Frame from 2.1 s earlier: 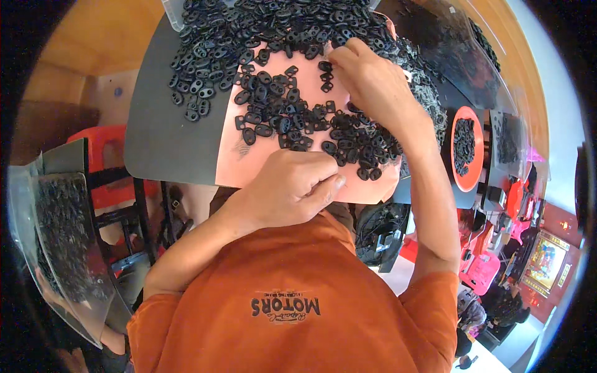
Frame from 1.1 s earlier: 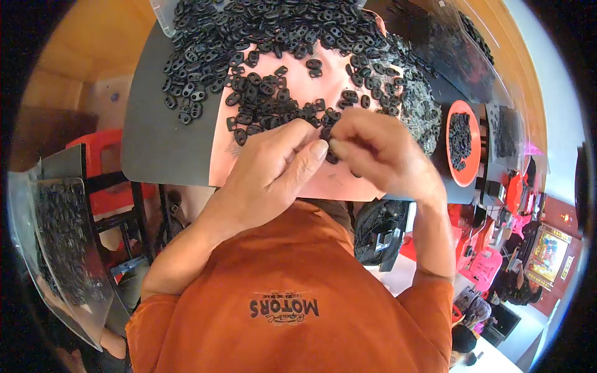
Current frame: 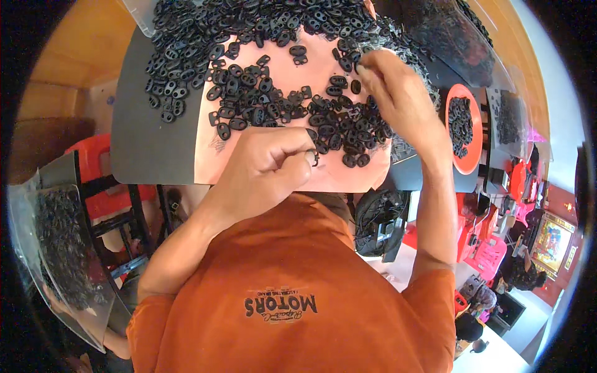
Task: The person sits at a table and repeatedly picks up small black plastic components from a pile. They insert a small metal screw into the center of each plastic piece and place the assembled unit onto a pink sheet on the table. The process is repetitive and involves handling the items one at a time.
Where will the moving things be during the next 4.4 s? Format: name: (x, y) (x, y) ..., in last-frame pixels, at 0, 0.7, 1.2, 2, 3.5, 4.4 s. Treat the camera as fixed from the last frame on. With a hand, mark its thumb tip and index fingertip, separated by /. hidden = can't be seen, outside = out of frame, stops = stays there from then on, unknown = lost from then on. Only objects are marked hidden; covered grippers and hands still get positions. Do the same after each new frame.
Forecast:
left hand: (308, 158)/(296, 166) (312, 155)/(303, 162) (325, 159)/(312, 159) (289, 153)/(298, 144) (298, 158)/(301, 149) (327, 154)/(314, 152)
right hand: (366, 75)/(368, 67) (375, 54)/(376, 48) (348, 64)/(350, 59) (347, 134)/(343, 124) (271, 250)/(273, 244) (255, 244)/(245, 242)

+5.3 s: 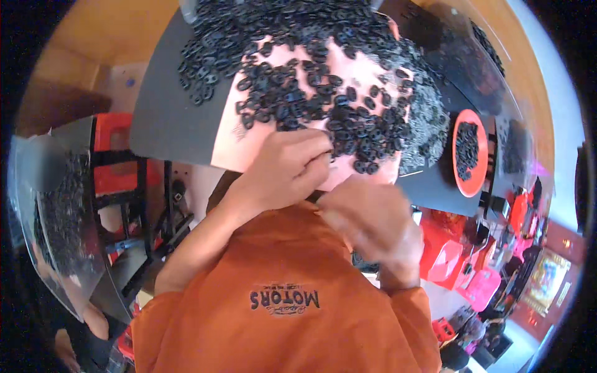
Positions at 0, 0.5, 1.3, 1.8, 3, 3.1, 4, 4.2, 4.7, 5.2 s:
black plastic cord-lock insert: hidden (328, 160) (329, 164) (330, 162) (324, 130) (323, 133) (322, 146) (321, 140) (322, 146) (324, 156)
left hand: (323, 157)/(317, 158) (319, 161)/(318, 162) (318, 165)/(315, 165) (319, 164)/(319, 163) (317, 138)/(311, 151) (319, 139)/(311, 153) (314, 143)/(319, 153) (316, 142)/(315, 155) (316, 148)/(316, 157) (320, 157)/(320, 164)
right hand: (330, 218)/(327, 207) (391, 78)/(394, 74) (376, 69)/(375, 60) (361, 60)/(368, 56) (327, 117)/(338, 134) (325, 120)/(338, 136) (317, 128)/(332, 141) (331, 132)/(336, 141) (330, 143)/(334, 144) (330, 149)/(335, 143)

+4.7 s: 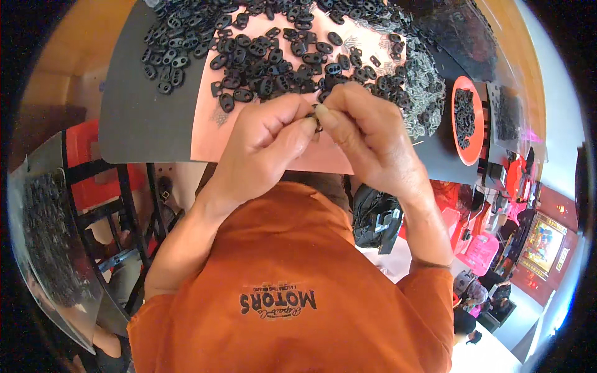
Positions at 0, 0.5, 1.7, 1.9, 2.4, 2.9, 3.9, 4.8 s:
black plastic cord-lock insert: (317, 121) (320, 132) (322, 134) (321, 134) (312, 126) (300, 116) (320, 120) (321, 123)
small metal spring: hidden hidden hidden hidden (320, 121) (307, 107) (328, 121) (333, 119)
black oval cord-lock shell: (335, 38) (335, 38) (335, 39) (333, 37) (317, 97) (311, 113) (335, 110) (345, 108)
left hand: (310, 124)/(311, 135) (315, 134)/(315, 142) (317, 134)/(308, 143) (316, 135)/(306, 145) (300, 125)/(310, 133) (285, 108)/(299, 124) (311, 122)/(315, 137) (311, 125)/(298, 142)
right hand: (326, 117)/(331, 117) (327, 124)/(332, 116) (341, 42)/(350, 36) (336, 39)/(345, 34) (320, 101)/(320, 92) (314, 117)/(308, 102) (341, 105)/(338, 121) (347, 100)/(349, 117)

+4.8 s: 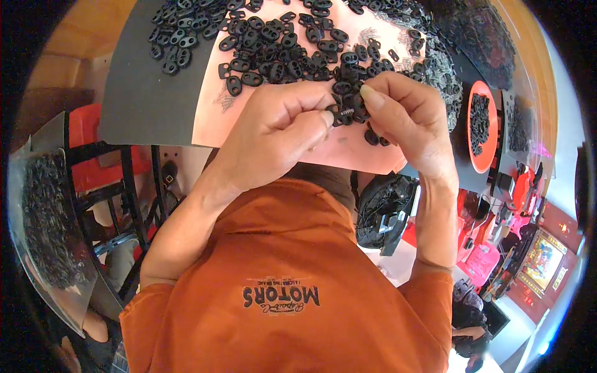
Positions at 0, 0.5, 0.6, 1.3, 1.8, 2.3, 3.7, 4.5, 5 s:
black plastic cord-lock insert: (334, 115) (325, 116) (324, 112) (325, 108) (329, 106) (330, 105) (332, 113) (337, 132) (335, 142)
small metal spring: (347, 112) (339, 113) (337, 107) (331, 103) (340, 102) (340, 104) hidden hidden hidden
black oval cord-lock shell: (361, 101) (330, 98) (332, 97) (343, 91) (351, 87) (345, 95) (340, 113) (338, 122) (336, 137)
left hand: (324, 116)/(308, 133) (316, 115)/(323, 128) (312, 112)/(312, 131) (313, 108)/(314, 129) (320, 107)/(321, 125) (326, 106)/(331, 122) (318, 109)/(319, 132) (327, 110)/(315, 138) (328, 125)/(305, 147)
right hand: (364, 93)/(364, 111) (338, 107)/(332, 113) (333, 108)/(328, 112) (333, 109)/(332, 116) (361, 70)/(351, 95) (353, 82)/(350, 103) (324, 136)/(338, 96) (322, 148)/(343, 107) (315, 159)/(348, 134)

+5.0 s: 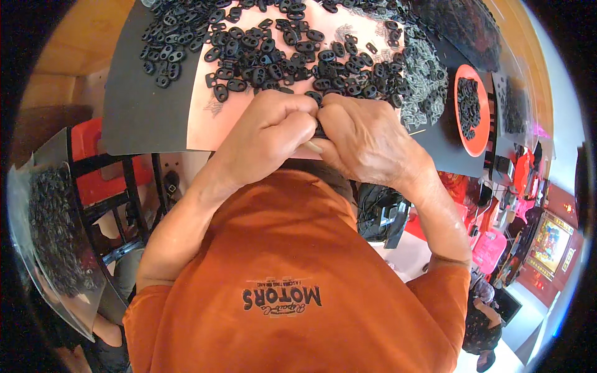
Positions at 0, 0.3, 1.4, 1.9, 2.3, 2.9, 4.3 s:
left hand: (310, 120)/(290, 142) (306, 115)/(287, 139) (310, 119)/(293, 140) (309, 120)/(297, 140) (314, 126)/(302, 140) (317, 126)/(299, 139) (332, 102)/(336, 134)
right hand: (301, 152)/(331, 126) (300, 146)/(328, 125) (429, 103)/(425, 100) (403, 90)/(406, 67) (381, 57)/(385, 46) (360, 42)/(363, 37) (339, 126)/(357, 107)

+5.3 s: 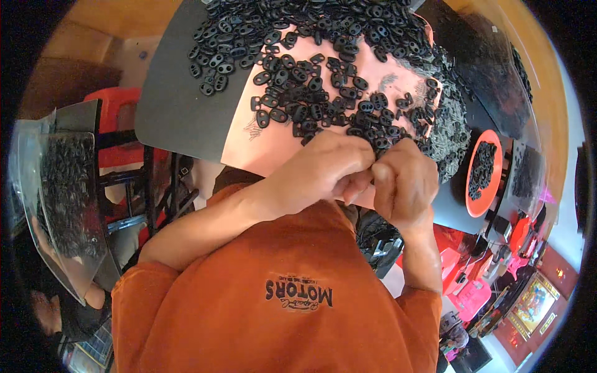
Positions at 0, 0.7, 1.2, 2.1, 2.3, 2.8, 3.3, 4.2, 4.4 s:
black plastic cord-lock insert: hidden (364, 155) (351, 155) (352, 167) (354, 174) (353, 176) (350, 176) (348, 172) (347, 164)
left hand: (367, 159)/(367, 182) (350, 159)/(336, 160) (342, 154)/(324, 160) (346, 167)/(340, 181) (346, 171)/(341, 185) (341, 178)/(346, 183) (342, 174)/(327, 187) (339, 171)/(329, 177) (337, 163)/(333, 173)
right hand: (361, 165)/(378, 161) (375, 152)/(376, 147) (403, 89)/(411, 85) (376, 158)/(371, 156) (369, 162)/(367, 162) (364, 165)/(366, 171) (356, 167)/(363, 175) (380, 144)/(382, 149) (369, 81)/(376, 75)

